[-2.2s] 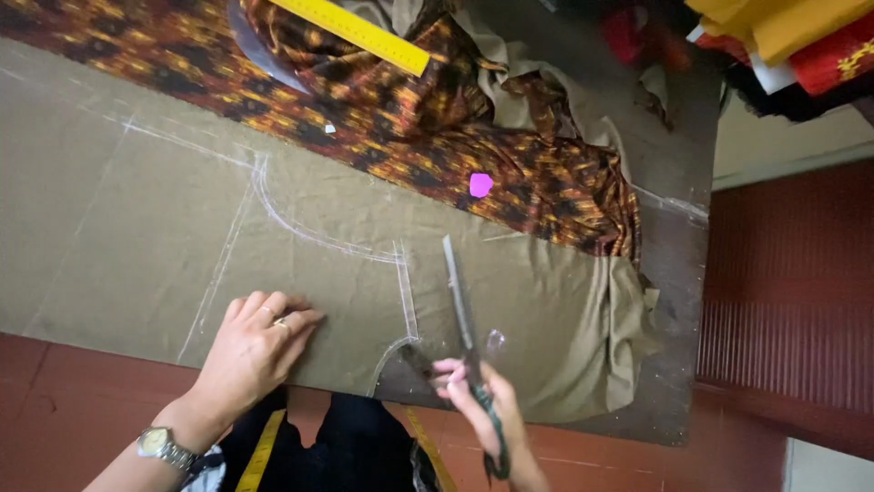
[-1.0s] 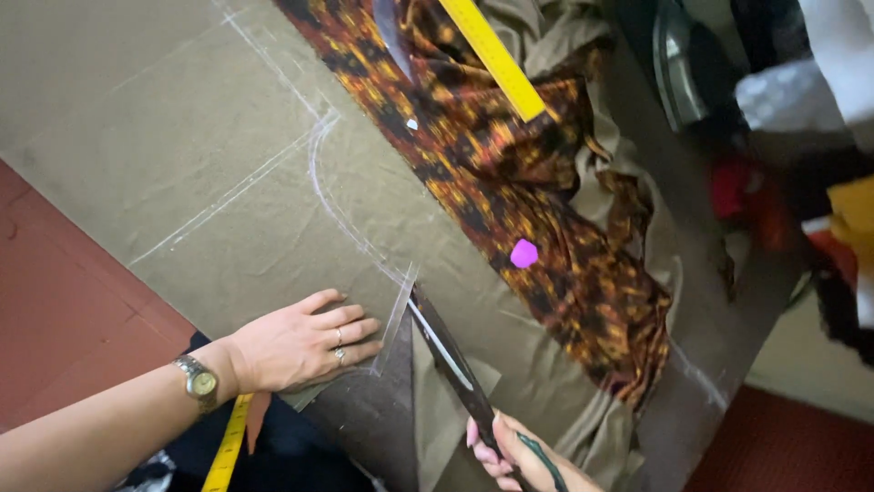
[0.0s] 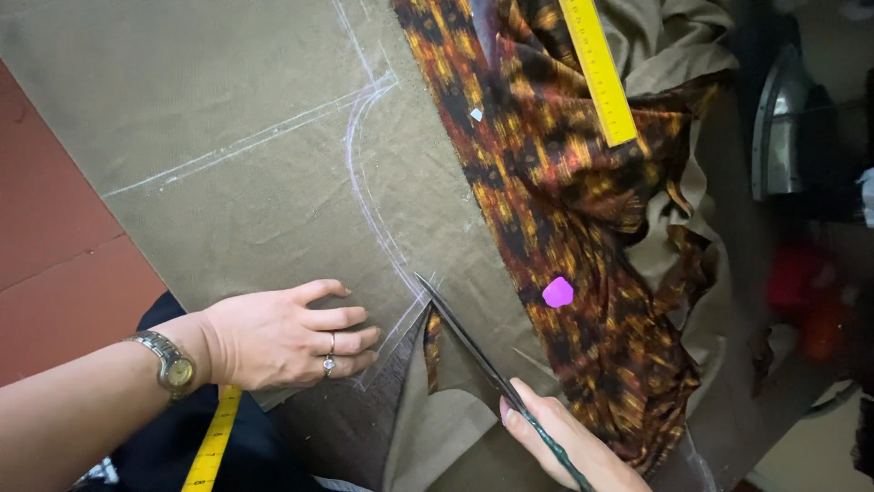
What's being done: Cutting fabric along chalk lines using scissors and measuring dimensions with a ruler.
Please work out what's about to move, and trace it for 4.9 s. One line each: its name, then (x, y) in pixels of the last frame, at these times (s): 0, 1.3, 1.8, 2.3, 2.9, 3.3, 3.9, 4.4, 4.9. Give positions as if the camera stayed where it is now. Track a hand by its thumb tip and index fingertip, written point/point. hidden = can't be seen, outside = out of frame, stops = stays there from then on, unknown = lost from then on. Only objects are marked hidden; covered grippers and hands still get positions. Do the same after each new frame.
green-handled tailor's scissors: (504, 388) (506, 387) (503, 385) (494, 370) (484, 363) (484, 365) (476, 360) (449, 352) (437, 343)
right hand: (498, 404)/(501, 418) (503, 407)/(512, 383) outside/(494, 410) (504, 463)/(488, 393) (476, 484)/(473, 389) (473, 480)/(473, 384) (486, 421)/(458, 368) (427, 357)/(442, 384) (424, 454)/(425, 368)

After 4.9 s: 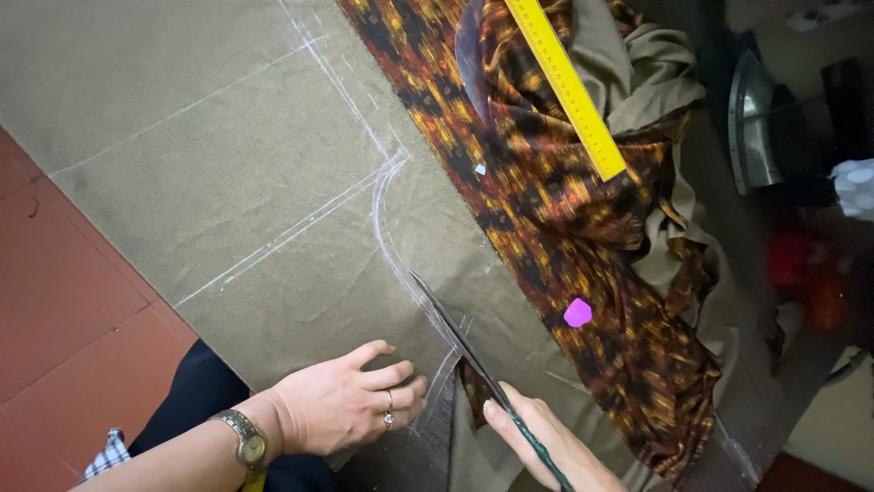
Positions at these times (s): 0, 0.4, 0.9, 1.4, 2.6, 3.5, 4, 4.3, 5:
green-handled tailor's scissors: (494, 390) (495, 388) (472, 367) (465, 363) (449, 316) (448, 366) (448, 364) (448, 373) (461, 377)
left hand: (389, 422)/(420, 405) (390, 425)/(421, 406) (370, 338)/(391, 304) (354, 236)/(389, 153) (348, 229)/(382, 145) (342, 214)/(398, 143) (345, 210)/(401, 138) (348, 208)/(402, 135) (350, 206)/(395, 111)
right hand: outside/(485, 412) (502, 466)/(479, 399) (486, 450)/(468, 388) (478, 462)/(466, 393) (486, 417)/(463, 358) (437, 389)/(438, 408) (435, 386)/(447, 414) (433, 400)/(444, 419) (454, 436)/(457, 406)

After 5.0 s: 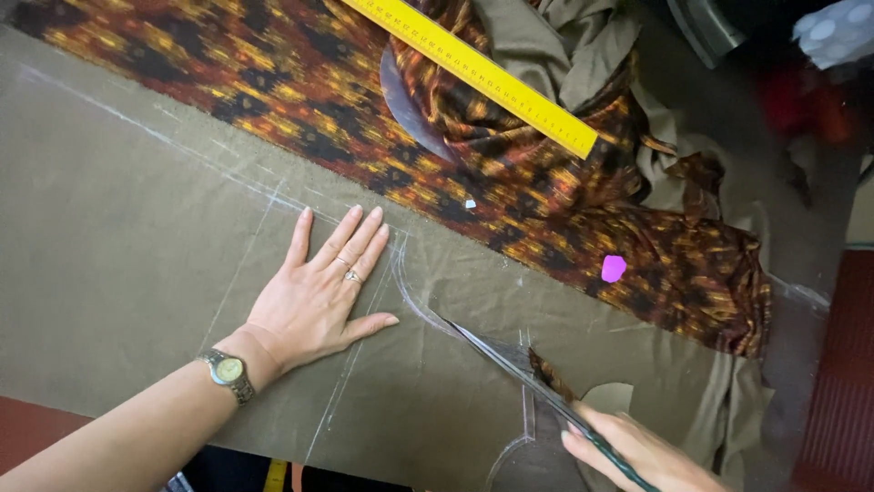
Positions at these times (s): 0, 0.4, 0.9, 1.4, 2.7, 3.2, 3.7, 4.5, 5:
green-handled tailor's scissors: (553, 400) (612, 393) (623, 371) stops
yellow ruler: (471, 68) (471, 68) (471, 68) (471, 68) (322, 10) (386, 85) (177, 182) (182, 190) (184, 192)
small white tailor's chalk: (470, 204) (470, 204) (470, 204) (470, 204) hidden hidden (457, 256) (426, 248) (420, 248)
left hand: (397, 324)/(389, 227) (360, 291)/(347, 218) (408, 351)/(414, 280) (421, 320)/(439, 259) (447, 61)/(464, 61) (452, 149)/(472, 143) (283, 205)/(274, 191) (282, 213)/(272, 197) (285, 215)/(274, 195)
right hand: (570, 444)/(558, 414) (597, 426)/(615, 417) (609, 405)/(641, 378) (641, 319)/(643, 310) (529, 244)/(535, 237) (536, 250)/(538, 247) (459, 259)/(455, 258) (430, 249)/(426, 254) (425, 249)/(420, 252)

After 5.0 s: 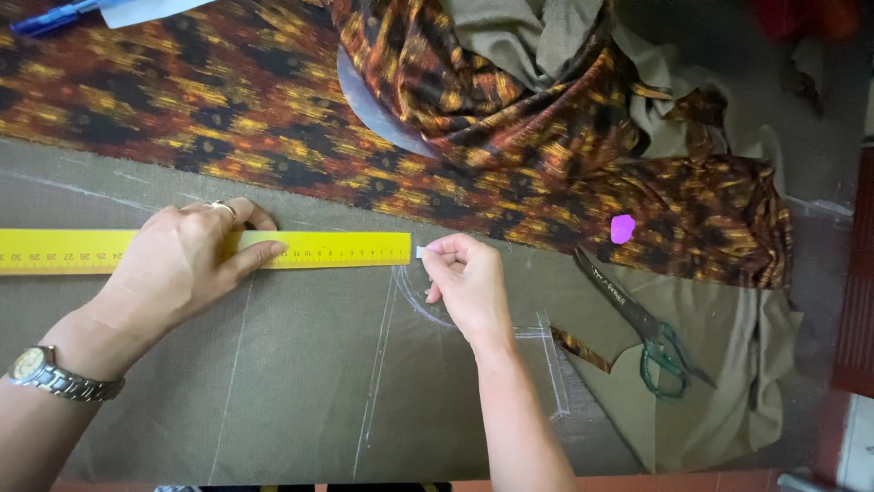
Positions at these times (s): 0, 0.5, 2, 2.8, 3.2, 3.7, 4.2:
yellow ruler: (171, 251) (173, 251) (180, 297) (185, 303) (185, 337) (204, 364) (208, 369)
small white tailor's chalk: (421, 251) (418, 251) (425, 262) (418, 268) (436, 281) (424, 279) (423, 284)
left hand: (277, 250)/(262, 230) (278, 250)/(262, 232) (283, 281)/(267, 270) (282, 281)/(265, 273) (278, 305)/(262, 301) (292, 323)/(278, 321) (292, 326)/(277, 325)
right hand: (425, 255)/(421, 258) (424, 257)/(419, 257) (431, 265)/(428, 270) (424, 269)/(421, 274) (438, 281)/(437, 287) (427, 280)/(429, 281) (425, 284)/(427, 285)

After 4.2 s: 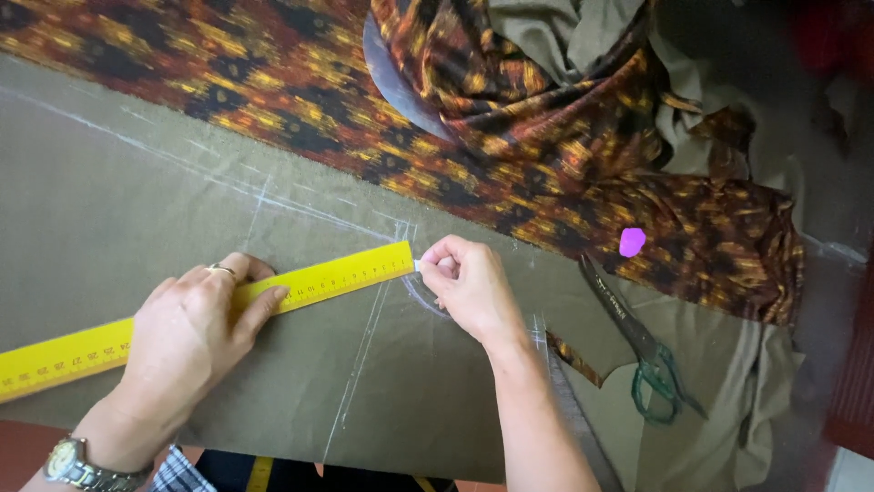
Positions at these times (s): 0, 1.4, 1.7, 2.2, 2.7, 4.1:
yellow ruler: (184, 324) (222, 372) (223, 377) (230, 401) (247, 420) (292, 438)
small white tailor's chalk: (418, 265) (428, 270) (425, 270) (460, 278) (437, 280) (456, 284)
left hand: (278, 292)/(262, 289) (297, 331)/(281, 325) (300, 328)/(278, 329) (299, 348)/(283, 338) (317, 364)/(306, 352) (336, 386)/(322, 376)
right hand: (421, 268)/(422, 270) (433, 275)/(433, 279) (429, 277)/(431, 279) (462, 284)/(469, 294) (445, 284)/(450, 295) (464, 291)/(472, 300)

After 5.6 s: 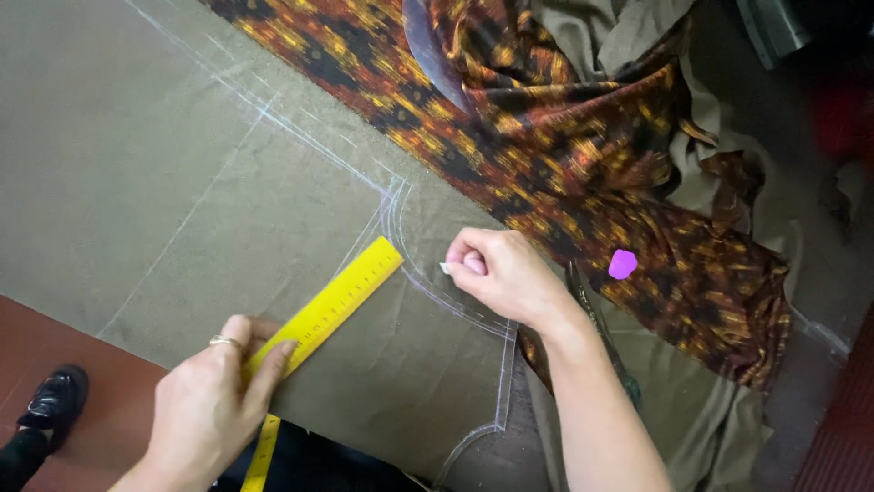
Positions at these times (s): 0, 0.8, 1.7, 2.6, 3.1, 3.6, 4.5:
green-handled tailor's scissors: (610, 355) (610, 355) (610, 355) (630, 375) (605, 382) (576, 390) (507, 383)
yellow ruler: (266, 369) (288, 371) outside outside stops
small white tailor's chalk: (445, 268) (420, 266) (518, 199) stops
left hand: (287, 350)/(271, 344) (303, 356)/(290, 350) outside (519, 394)/(495, 356) (502, 378)/(499, 363) (497, 388)/(490, 392) (360, 255)/(379, 172)
right hand: (449, 267)/(460, 277) (427, 268)/(430, 273) (627, 413)/(640, 392) (624, 421)/(639, 374) unknown

